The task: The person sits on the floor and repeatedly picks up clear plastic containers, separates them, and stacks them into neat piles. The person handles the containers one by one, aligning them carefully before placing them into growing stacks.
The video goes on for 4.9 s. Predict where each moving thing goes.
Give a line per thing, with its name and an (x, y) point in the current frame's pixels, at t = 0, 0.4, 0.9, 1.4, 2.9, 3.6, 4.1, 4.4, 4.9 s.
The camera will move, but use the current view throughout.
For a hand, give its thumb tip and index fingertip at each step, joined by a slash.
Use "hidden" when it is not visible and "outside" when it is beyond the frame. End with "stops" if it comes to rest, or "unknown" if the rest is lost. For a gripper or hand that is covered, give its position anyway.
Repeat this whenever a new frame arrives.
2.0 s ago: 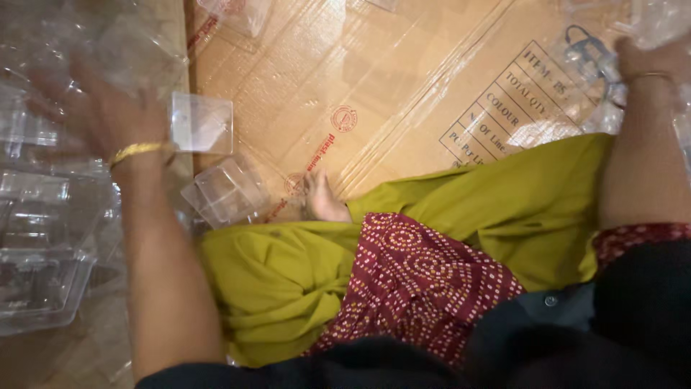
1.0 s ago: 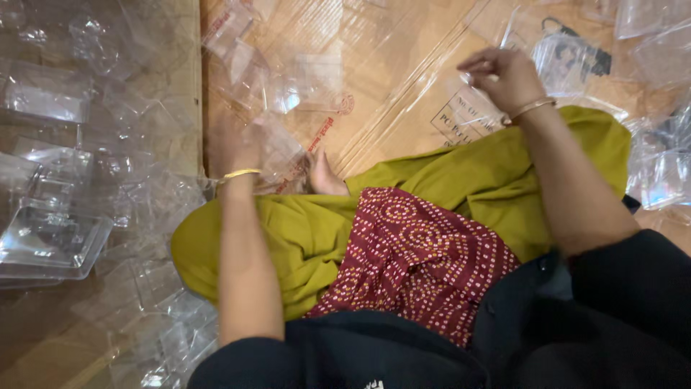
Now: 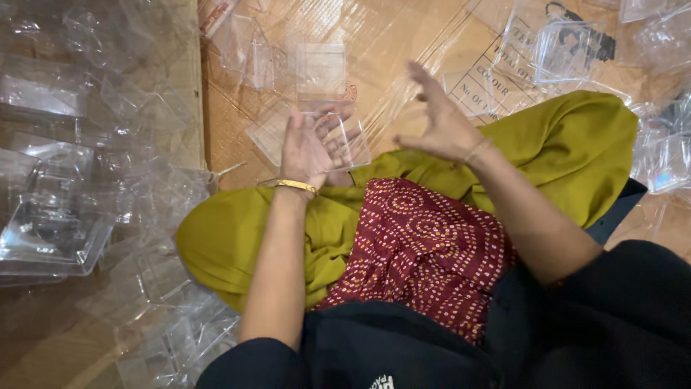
clear square plastic container: (335, 138) (348, 143) (353, 145) (358, 148) (405, 84) stops
clear square plastic container: (322, 71) (322, 71) (322, 71) (322, 71) (324, 79) (362, 139) (366, 138) (370, 142) (392, 99)
clear square plastic container: (272, 134) (272, 134) (272, 134) (272, 134) (272, 134) (272, 134) (272, 134) (272, 134) (281, 121)
clear square plastic lid: (471, 95) (471, 95) (471, 95) (471, 95) (466, 96) (381, 137) (385, 136) (385, 143) (394, 98)
left hand: (290, 108)/(331, 105) (317, 112)/(352, 113) (326, 113)/(359, 116) (329, 117)/(367, 130) (343, 85)/(342, 39) (330, 111)/(360, 109) (345, 113)/(366, 107) (349, 115)/(369, 111) (323, 109)/(309, 90)
right hand: (400, 144)/(415, 67) (377, 185)/(362, 93) (375, 187)/(361, 103) (375, 184)/(365, 111) (450, 115)/(438, 68) (385, 168)/(391, 121) (386, 181)/(375, 92) (384, 189)/(379, 100) (384, 141)/(400, 61)

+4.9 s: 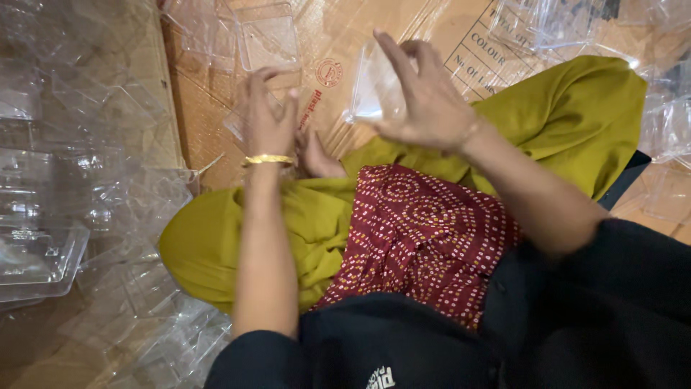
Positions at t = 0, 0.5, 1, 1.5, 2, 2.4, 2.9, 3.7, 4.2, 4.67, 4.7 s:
clear square plastic container: (378, 84) (398, 80) (398, 80) hidden hidden hidden hidden hidden hidden hidden hidden
clear square plastic container: (255, 119) (252, 111) (307, 140) (302, 111) (309, 116) (322, 135) (343, 150) (349, 156) (358, 188) (380, 204) (380, 204)
clear square plastic lid: (380, 82) (399, 78) hidden hidden hidden hidden hidden hidden hidden hidden hidden
clear square plastic lid: hidden hidden hidden (552, 42) (541, 16) (345, 121) (366, 144) (369, 153) (369, 174) (379, 181) (379, 180)
left hand: (302, 99)/(286, 78) (278, 107)/(279, 100) (297, 125)/(278, 104) (322, 105)/(280, 70) (257, 105)/(300, 79) (280, 110)/(321, 90) (317, 115)/(349, 100) (328, 123)/(354, 116) (342, 136)/(336, 97) (361, 177)/(380, 142) (360, 176)/(380, 142)
right hand: (372, 131)/(383, 40) (449, 38)/outside (510, 40)/(526, 0) (392, 111)/(402, 37) (516, 36)/outside (358, 160)/(352, 101) (372, 193)/(353, 92) (373, 197)/(361, 101) (378, 194)/(363, 120) (391, 193)/(365, 146) (391, 193)/(366, 146)

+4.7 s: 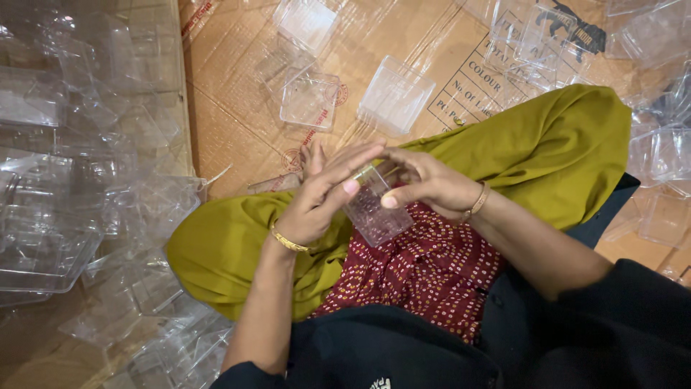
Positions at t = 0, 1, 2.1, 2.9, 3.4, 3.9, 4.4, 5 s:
clear square plastic container: (377, 206) (383, 214) (397, 201) (410, 207) (413, 206) (392, 91) (403, 93) hidden
clear square plastic container: (309, 99) (309, 99) (309, 99) (309, 99) (309, 99) (310, 98) (288, 105) (374, 160)
clear square plastic lid: (377, 187) (384, 194) (403, 185) (422, 198) (409, 137) (398, 86) hidden hidden
clear square plastic lid: hidden hidden hidden hidden hidden hidden (512, 23) (410, 150)
left hand: (359, 184)/(379, 152) (376, 187)/(392, 159) (419, 233)/(373, 151) (437, 234)/(390, 154) (435, 225)/(401, 147) (335, 127)/(335, 115) (272, 93)/(247, 73) (329, 129)/(369, 123)
right hand: (388, 201)/(366, 158) (391, 206)/(365, 160) (401, 187)/(373, 147) (405, 159)/(386, 152) (402, 161)/(378, 140) (386, 132)/(398, 60) (503, 39)/outside (409, 210)/(412, 92)

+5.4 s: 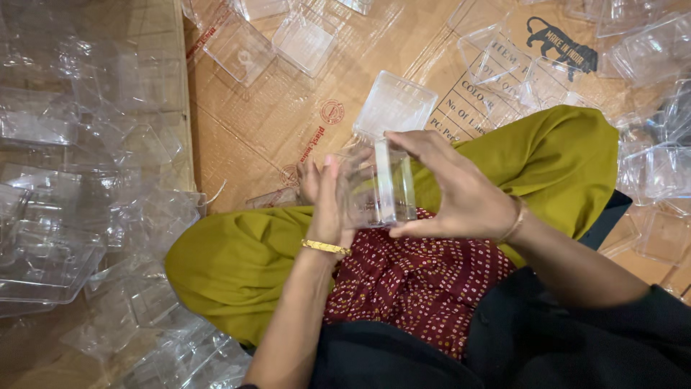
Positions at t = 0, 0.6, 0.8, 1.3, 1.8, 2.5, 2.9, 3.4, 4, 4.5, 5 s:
clear square plastic container: (369, 186) (373, 192) (373, 195) (405, 111) (405, 111) hidden hidden hidden hidden hidden hidden
clear square plastic container: (239, 50) (239, 50) (239, 50) (257, 64) (316, 179) (310, 175) (333, 152) (355, 194) (372, 204) (379, 216) (396, 227)
clear square plastic lid: (394, 182) (393, 190) (394, 193) (407, 110) (407, 110) hidden hidden hidden hidden hidden hidden
clear square plastic lid: hidden hidden hidden hidden hidden hidden hidden (393, 146) (400, 185) (404, 200) (411, 211)
stack of clear plastic containers: (395, 107) (395, 107) (395, 107) (395, 107) (395, 107) (403, 113) (409, 116) stops
left hand: (331, 156)/(371, 152) (339, 164)/(349, 153) (348, 158)/(335, 150) (265, 98)/(267, 95) (289, 166)/(306, 155) (259, 170)/(296, 140) (268, 129)/(321, 102) (311, 140)/(359, 126) (332, 153)/(352, 146) (340, 167)/(365, 155) (363, 171)/(397, 167)
right hand: (394, 241)/(387, 134) (396, 250)/(387, 144) (389, 235)/(385, 135) (445, 60)/outside (514, 36)/(546, 4) (434, 134)/(436, 101) (512, 16)/(520, 11) (391, 212)/(392, 117) (401, 252)/(391, 129) (404, 269)/(394, 148) (407, 279)/(402, 161)

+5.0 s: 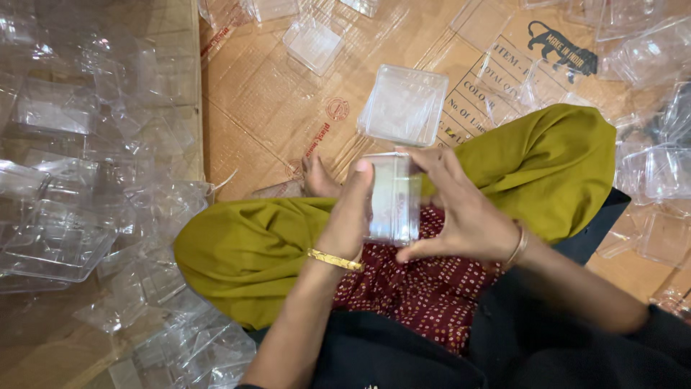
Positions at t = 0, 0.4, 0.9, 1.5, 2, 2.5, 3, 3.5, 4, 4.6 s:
clear square plastic container: (387, 199) (405, 232) (414, 242) (408, 96) hidden hidden hidden hidden hidden hidden
clear square plastic lid: (407, 199) (419, 221) (425, 234) (412, 93) hidden hidden hidden hidden hidden hidden
stack of clear plastic containers: (404, 105) (404, 105) (404, 105) (403, 97) (412, 113) outside outside outside outside outside
clear square plastic container: (313, 44) (313, 44) (313, 44) (313, 44) (313, 44) (313, 44) (313, 44) (313, 44) (317, 112) (307, 126)
clear square plastic container: outside outside outside outside outside outside outside outside (299, 67) (299, 85)
left hand: (362, 159)/(396, 158) (417, 241)/(433, 195) (411, 224)/(422, 212) (314, 53)/(314, 31) (453, 147)/(445, 119) (402, 1)/outside outside outside (300, 80)/(297, 66) (314, 114)/(312, 97)
right hand: (402, 262)/(398, 149) (426, 249)/(402, 159) (425, 249)/(401, 173) (411, 144)/(427, 63) (376, 169)/(379, 137) (347, 56)/(366, 17) (339, 12)/outside outside (461, 25)/(493, 1) (580, 198)/(630, 154)

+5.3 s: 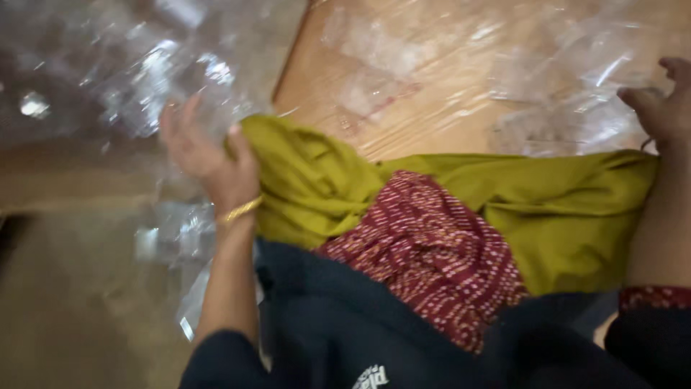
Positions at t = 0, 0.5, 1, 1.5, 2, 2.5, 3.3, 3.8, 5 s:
bunch of clear plastic containers: hidden (270, 273) (270, 273) (270, 273) (270, 273) (270, 273) (302, 168) hidden hidden
small clear plastic container: hidden hidden hidden hidden (258, 250) (258, 250) (258, 250) (258, 250) (256, 181)
left hand: (241, 135)/(200, 104) (300, 164)/(280, 156) (338, 164)/(340, 142) (290, 217)/(277, 204) (335, 198)/(326, 173) (328, 172)/(324, 152) (297, 176)/(282, 154) unknown

